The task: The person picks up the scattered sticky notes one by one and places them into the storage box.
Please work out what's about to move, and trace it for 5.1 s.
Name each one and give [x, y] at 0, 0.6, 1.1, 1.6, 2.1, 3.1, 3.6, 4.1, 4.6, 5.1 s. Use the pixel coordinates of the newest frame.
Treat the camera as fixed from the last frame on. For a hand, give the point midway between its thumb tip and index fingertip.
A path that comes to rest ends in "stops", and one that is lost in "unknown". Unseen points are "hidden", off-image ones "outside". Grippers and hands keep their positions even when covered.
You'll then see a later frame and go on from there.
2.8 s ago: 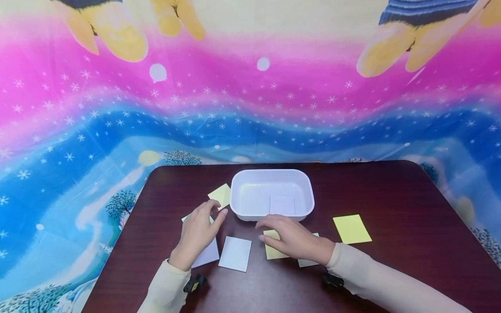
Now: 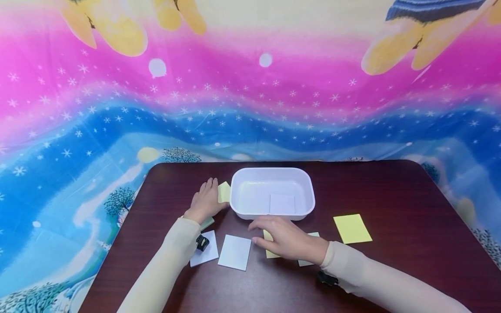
pale yellow sticky note pad: [222, 193] [223, 192] [222, 192] [222, 192] [221, 193] [218, 193] [215, 193] [213, 192] [211, 191] [216, 190]
left hand: [225, 191] [226, 193] [225, 193] [227, 192] [226, 189] [222, 185] [217, 188] [214, 188] [211, 188] [216, 187]

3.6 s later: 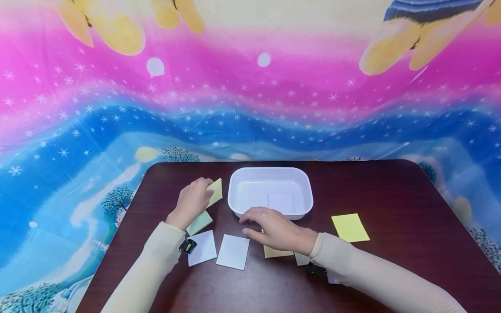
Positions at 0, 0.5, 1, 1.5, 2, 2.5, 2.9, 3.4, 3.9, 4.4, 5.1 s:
pale yellow sticky note pad: [213, 193] [211, 192] [209, 190] [214, 190] [221, 189] [228, 191] [233, 191] [238, 190] [240, 190] [244, 189] [248, 189]
left hand: [215, 187] [212, 187] [210, 188] [214, 186] [222, 187] [229, 188] [233, 188] [238, 187] [240, 187] [244, 185] [249, 184]
right hand: [243, 228] [244, 228] [246, 230] [250, 230] [255, 224] [259, 221] [261, 219] [263, 217] [266, 217] [269, 214] [271, 211]

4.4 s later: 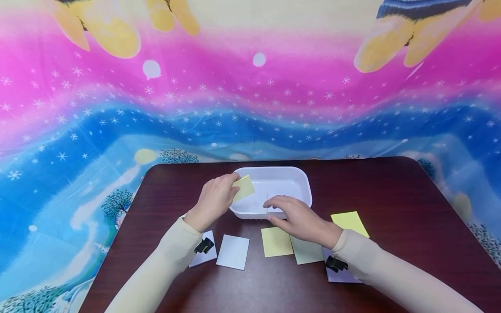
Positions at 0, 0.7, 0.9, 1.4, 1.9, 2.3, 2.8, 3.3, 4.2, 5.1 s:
pale yellow sticky note pad: [242, 189] [247, 188] [248, 189] [252, 193] [252, 199] stops
left hand: [242, 185] [247, 184] [249, 185] [253, 189] [254, 194] [253, 196] [252, 196] [254, 192] [255, 192] [259, 189]

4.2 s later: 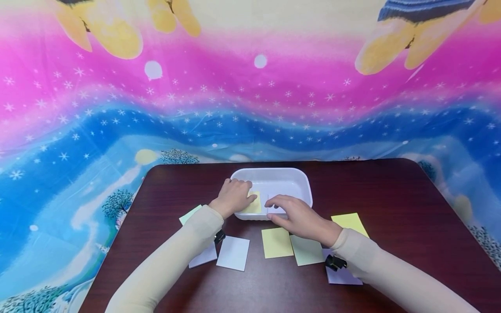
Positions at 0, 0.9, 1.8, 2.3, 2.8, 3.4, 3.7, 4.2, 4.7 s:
left hand: [255, 193] [259, 190] [260, 196] [260, 204] [261, 211] [268, 220] [269, 223] [270, 227] [272, 228]
right hand: [269, 212] [269, 211] [272, 213] [275, 217] [279, 222] [284, 227] [285, 228] [289, 232] [292, 232]

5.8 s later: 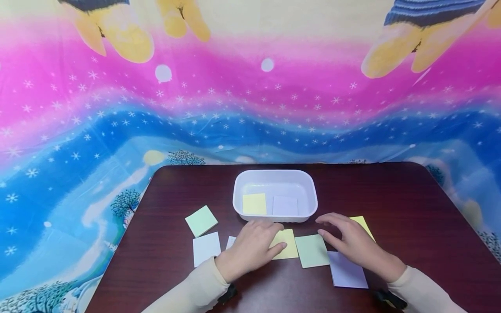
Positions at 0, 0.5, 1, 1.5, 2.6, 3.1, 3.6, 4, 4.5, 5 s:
left hand: [287, 237] [291, 240] [295, 245] [299, 249] [303, 249] stops
right hand: [321, 227] [334, 222] [343, 220] [350, 220] [354, 232] [355, 232] [354, 230] [354, 227] stops

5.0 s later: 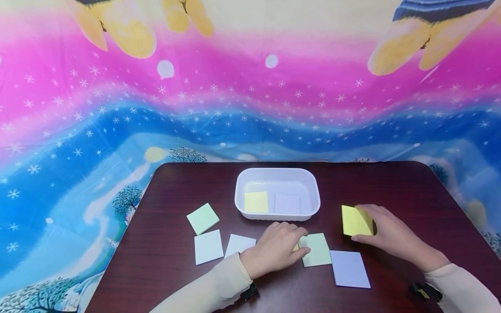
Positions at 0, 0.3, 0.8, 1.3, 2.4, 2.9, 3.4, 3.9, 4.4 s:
bright yellow sticky note pad: [358, 221] [357, 220] [356, 219] [353, 220] [345, 220] [340, 219] [333, 216] [327, 214] [323, 212]
left hand: [311, 243] [310, 242] [309, 240] [307, 237] [301, 228] [297, 224] [293, 221] [289, 219] [285, 217]
right hand: [358, 223] [357, 222] [356, 221] [354, 222] [346, 222] [340, 221] [334, 218] [326, 216] [322, 214]

